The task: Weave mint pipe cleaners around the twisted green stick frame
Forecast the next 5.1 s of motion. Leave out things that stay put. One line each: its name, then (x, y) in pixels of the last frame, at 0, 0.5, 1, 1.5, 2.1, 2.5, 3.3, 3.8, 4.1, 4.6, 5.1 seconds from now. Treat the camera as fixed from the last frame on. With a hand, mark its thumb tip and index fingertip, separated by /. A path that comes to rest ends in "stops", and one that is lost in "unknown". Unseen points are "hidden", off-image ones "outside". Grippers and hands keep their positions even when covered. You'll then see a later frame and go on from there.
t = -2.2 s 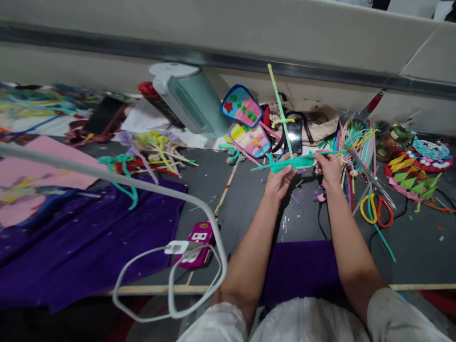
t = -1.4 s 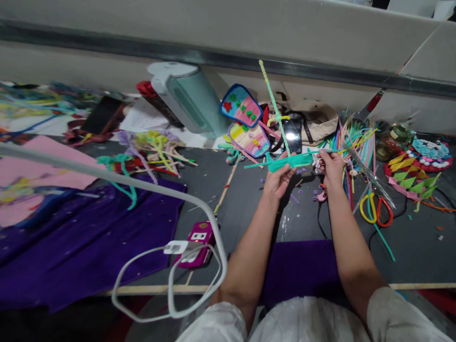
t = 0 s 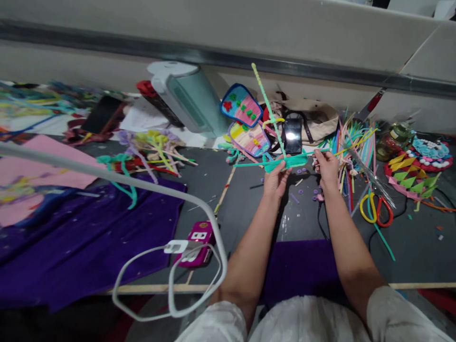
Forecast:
green stick frame with woven mint pipe cleaners: (286, 160) (291, 152) (302, 152) (301, 146) (300, 162) (297, 162) (298, 163) (296, 163) (299, 164) (304, 166) (302, 151)
left hand: (286, 161)/(280, 151) (289, 164)/(286, 160) (287, 161)/(291, 157) (292, 165)/(293, 168) (300, 166)/(295, 163) (297, 165)/(292, 163) (298, 164)/(294, 163) (296, 163)/(292, 163) (298, 165)/(276, 159) (305, 171)/(306, 168) (295, 167)/(294, 170)
right hand: (315, 148)/(316, 155) (290, 159)/(284, 158) (278, 169)/(267, 160) (286, 162)/(279, 162) (306, 149)/(302, 146) (309, 149)/(303, 146) (309, 149)/(302, 147) (315, 145)/(310, 148) (309, 146)/(304, 150) (307, 147)/(302, 150) (284, 163)/(276, 160)

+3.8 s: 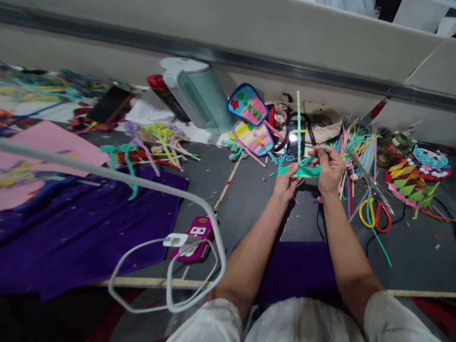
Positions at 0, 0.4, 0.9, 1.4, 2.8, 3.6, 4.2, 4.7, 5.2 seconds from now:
green stick frame with woven mint pipe cleaners: (299, 164) (301, 165) (307, 168) (306, 153) (292, 165) (278, 165) (287, 163) (283, 161) (279, 162)
left hand: (299, 164)/(294, 165) (300, 167)/(279, 160) (307, 173)/(308, 170) (298, 168)/(297, 171) (286, 160)/(283, 169) (273, 157)/(269, 166) (288, 160)/(284, 163) (283, 158)/(282, 161) (281, 159)/(280, 157)
right hand: (320, 148)/(314, 150) (313, 149)/(309, 152) (311, 149)/(306, 152) (289, 164)/(281, 160) (293, 163)/(288, 166) (287, 168)/(282, 171) (297, 164)/(294, 167) (297, 161)/(294, 162) (293, 165)/(288, 167)

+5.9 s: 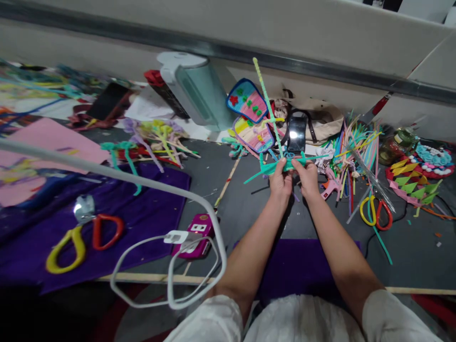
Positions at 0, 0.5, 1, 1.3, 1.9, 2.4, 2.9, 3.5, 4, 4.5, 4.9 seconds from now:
green stick frame with woven mint pipe cleaners: (283, 160) (293, 159) (298, 159) (299, 161) (299, 162) (304, 158) (305, 158) (299, 160) (295, 160) (291, 159) (289, 159)
left hand: (283, 156)/(282, 160) (290, 156)/(288, 159) (298, 160)/(295, 160) (298, 160)/(296, 158) (295, 157)/(293, 160) (292, 155)/(289, 166) (290, 154)/(291, 165) (294, 156)/(291, 163) (297, 160)/(293, 157) (291, 159)/(288, 156) (289, 158)/(285, 156)
right hand: (292, 159)/(294, 160) (303, 156)/(307, 158) (301, 157)/(305, 158) (303, 157)/(307, 158) (302, 156)/(307, 157) (308, 154)/(311, 156) (308, 155)/(312, 156) (302, 157)/(305, 158) (297, 158)/(300, 159) (312, 153)/(311, 160) (311, 153)/(310, 160)

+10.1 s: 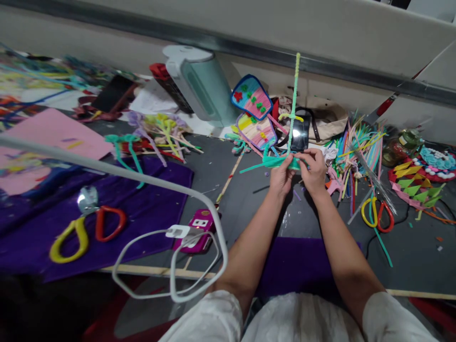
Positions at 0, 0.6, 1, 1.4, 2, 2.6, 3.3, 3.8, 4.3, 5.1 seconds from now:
right hand: (300, 159)/(294, 156) (310, 151)/(310, 154) (314, 149)/(315, 154) (313, 149)/(314, 153) (307, 155)/(306, 159) (308, 159)/(307, 160) (309, 160)/(312, 141) (311, 163)/(305, 146) (317, 151)/(320, 153) (310, 154)/(312, 158)

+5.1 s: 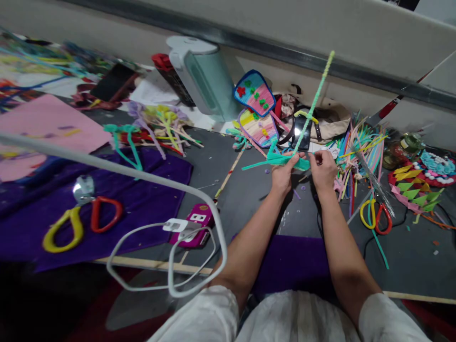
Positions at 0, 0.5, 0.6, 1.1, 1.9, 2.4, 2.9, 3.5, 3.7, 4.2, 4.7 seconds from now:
right hand: (312, 154)/(313, 158) (313, 153)/(313, 156) (312, 154)/(314, 154) (313, 158)/(308, 150) (317, 151)/(323, 154) (315, 156)/(316, 157) (312, 154)/(312, 160) (316, 156)/(315, 160) (316, 156)/(317, 158) (315, 159)/(315, 161) (315, 161)/(312, 165)

